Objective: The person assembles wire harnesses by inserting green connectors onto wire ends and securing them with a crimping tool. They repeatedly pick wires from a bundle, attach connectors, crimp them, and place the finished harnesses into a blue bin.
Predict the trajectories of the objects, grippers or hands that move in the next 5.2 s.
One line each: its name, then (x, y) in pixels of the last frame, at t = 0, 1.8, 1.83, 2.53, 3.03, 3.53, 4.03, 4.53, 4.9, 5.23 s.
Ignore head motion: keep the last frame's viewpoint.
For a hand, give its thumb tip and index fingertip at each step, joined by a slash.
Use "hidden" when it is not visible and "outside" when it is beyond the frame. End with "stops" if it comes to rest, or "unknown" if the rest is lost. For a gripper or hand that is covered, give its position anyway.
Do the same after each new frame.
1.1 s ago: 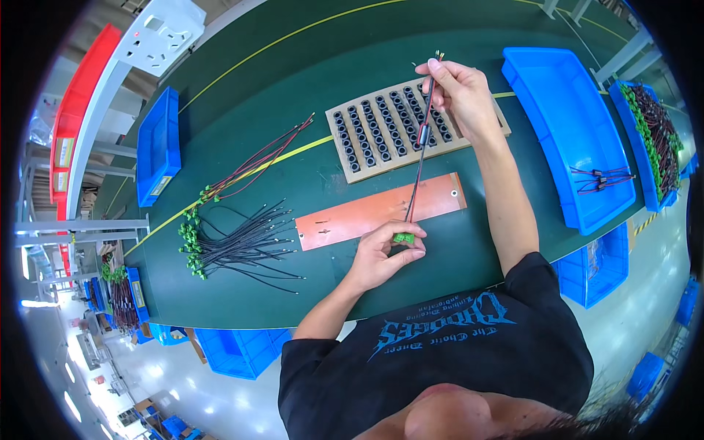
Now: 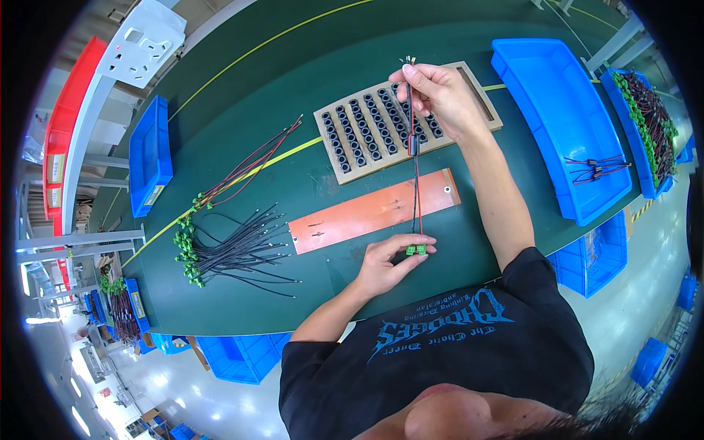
red and black wire harness with ferrite core: (414, 145) (376, 186) (374, 186) (377, 190) (384, 186) (437, 168) (600, 164) (593, 167) hidden hidden
left hand: (422, 259)/(429, 243) (359, 171)/(380, 171) (357, 171)/(382, 173) (380, 187)/(391, 179) (385, 180)/(400, 172) (408, 207)/(402, 175) (410, 239)/(412, 230) stops
right hand: (405, 67)/(392, 82) (383, 90)/(363, 116) (384, 89)/(367, 118) (385, 92)/(361, 112) (383, 98)/(350, 94) (445, 146)/(436, 158) (639, 135)/(629, 135) (578, 153)/(579, 144) (574, 179)/(577, 179) (463, 105)/(464, 98)

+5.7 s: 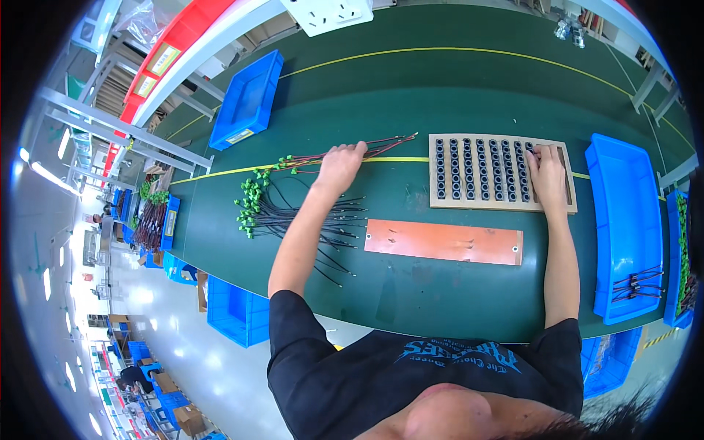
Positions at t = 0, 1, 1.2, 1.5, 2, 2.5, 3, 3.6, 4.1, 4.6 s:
red and black wire pair with green connectors: (357, 152) (302, 205) (279, 186) (215, 171) (404, 183) (461, 249) (468, 243) (463, 238) (465, 240) (470, 243)
black cylindrical ferrite core: (536, 153) (542, 153) (544, 153) hidden hidden hidden (509, 243) (513, 220) (514, 218) (489, 232)
left hand: (352, 161)/(358, 154) (291, 206)/(291, 202) (279, 195)/(278, 190) (227, 169)/(227, 163) (389, 191)/(388, 195) (452, 254)/(454, 259) (459, 249)/(461, 254) (456, 245)/(459, 246) (458, 246)/(459, 249) (466, 249)/(466, 254)
right hand: (530, 152)/(536, 150) (536, 150)/(543, 148) (537, 150)/(544, 149) (543, 146)/(547, 143) (477, 217)/(470, 195) (482, 234)/(469, 229) (492, 235)/(502, 201) (518, 218)/(510, 199) (519, 219)/(511, 204) (491, 235)/(498, 200)

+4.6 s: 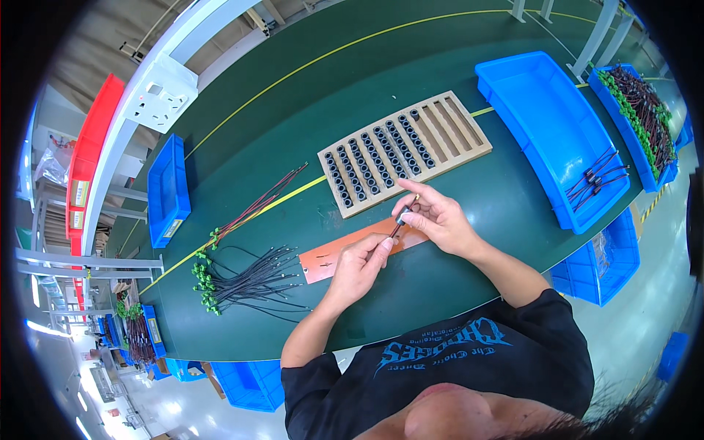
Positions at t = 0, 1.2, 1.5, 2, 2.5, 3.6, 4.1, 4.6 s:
black cylindrical ferrite core: (404, 216) (376, 259) (378, 243) (376, 242) stops
left hand: (390, 242)/(396, 245) (366, 272)/(369, 270) (326, 281)/(325, 261) (321, 262)/(321, 253) (320, 261)/(310, 243) (330, 280)/(322, 267) (320, 271)/(319, 264) (324, 269)/(322, 261)
right hand: (407, 217)/(398, 182) (381, 243)/(369, 254) (385, 226)/(369, 239) (382, 227)/(367, 238) (380, 229)/(365, 239) (381, 233)/(374, 246) (381, 232)/(373, 246) (375, 238)/(365, 246)

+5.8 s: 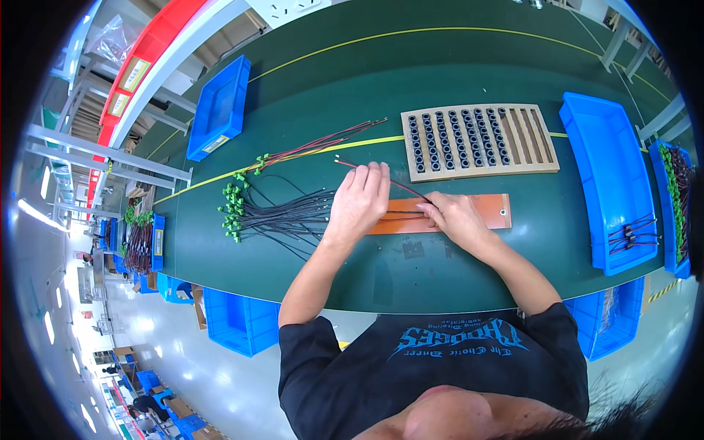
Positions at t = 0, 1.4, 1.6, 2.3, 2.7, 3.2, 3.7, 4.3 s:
red and black wire pair with green connectors: (416, 195) (445, 194) (446, 195) (443, 202) stops
left hand: (377, 185)/(382, 162) (432, 189)/(433, 184) (434, 193)/(433, 187) (430, 202)/(430, 197) (435, 208)/(437, 205) (438, 210)/(440, 206) stops
right hand: (424, 206)/(428, 202) (462, 195)/(463, 192) (462, 195)/(465, 192) (462, 195)/(467, 192) (462, 195)/(467, 193) (464, 196)/(468, 192) (461, 203)/(466, 195) (461, 203)/(465, 199)

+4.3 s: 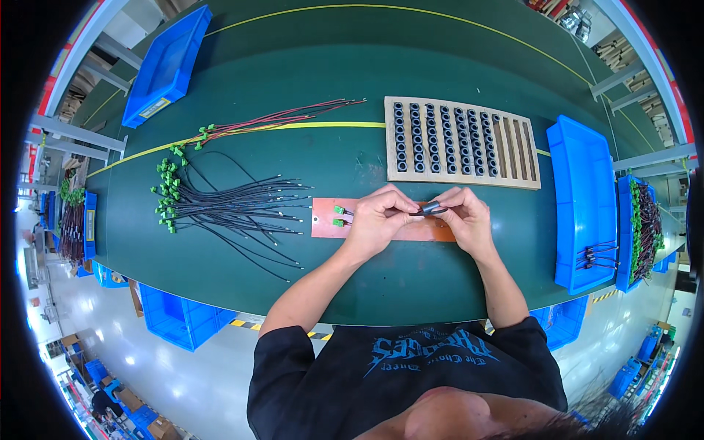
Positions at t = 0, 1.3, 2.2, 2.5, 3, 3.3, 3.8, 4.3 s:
black cylindrical ferrite core: (430, 207) (423, 207) (423, 209) (413, 213) (414, 212) (411, 216) hidden hidden
left hand: (413, 216)/(413, 212) (412, 215)/(406, 215) (412, 218)/(405, 217) (418, 222)/(409, 211) (435, 216)/(440, 215) (435, 218)/(439, 218) (430, 210)/(435, 216) (428, 214)/(435, 215)
right hand: (436, 210)/(441, 207) (438, 210)/(434, 199) (440, 211)/(437, 205) (438, 210)/(437, 206) (461, 210)/(459, 200) (456, 212)/(450, 204) (445, 209)/(441, 204) (449, 208)/(443, 208)

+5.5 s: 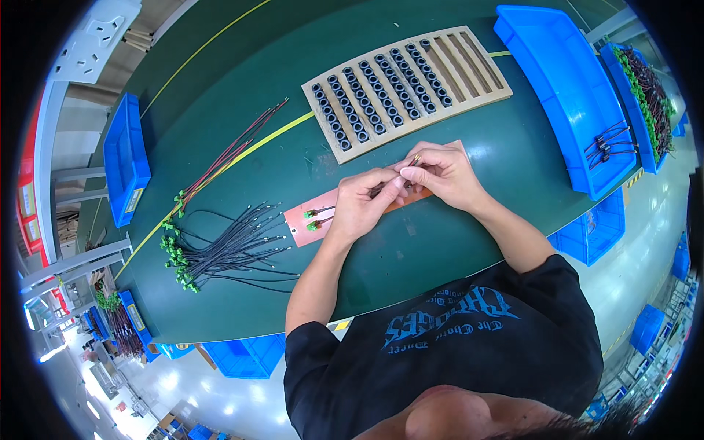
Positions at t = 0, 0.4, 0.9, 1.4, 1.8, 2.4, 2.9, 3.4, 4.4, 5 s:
red and black wire pair with green connectors: (381, 190) (381, 191) (387, 187) (388, 188) (390, 188) (392, 187) (392, 188) (389, 190) (395, 189) (396, 188)
black cylindrical ferrite core: (376, 191) (380, 192) (383, 190) (385, 190) (388, 187) stops
left hand: (398, 182)/(405, 181) (372, 169)/(377, 156) (372, 194)/(377, 181) (385, 205)/(382, 195) (388, 199)/(382, 191) (389, 198)/(381, 194) (391, 198)/(381, 193) (392, 198)/(376, 184) (395, 198)/(390, 180) (390, 197)/(387, 183)
right hand: (404, 170)/(399, 168) (403, 165)/(409, 169) (412, 170)/(420, 172) (420, 174)/(431, 173) (425, 172)/(433, 170) (433, 168)/(443, 167) (436, 167)/(448, 169) stops

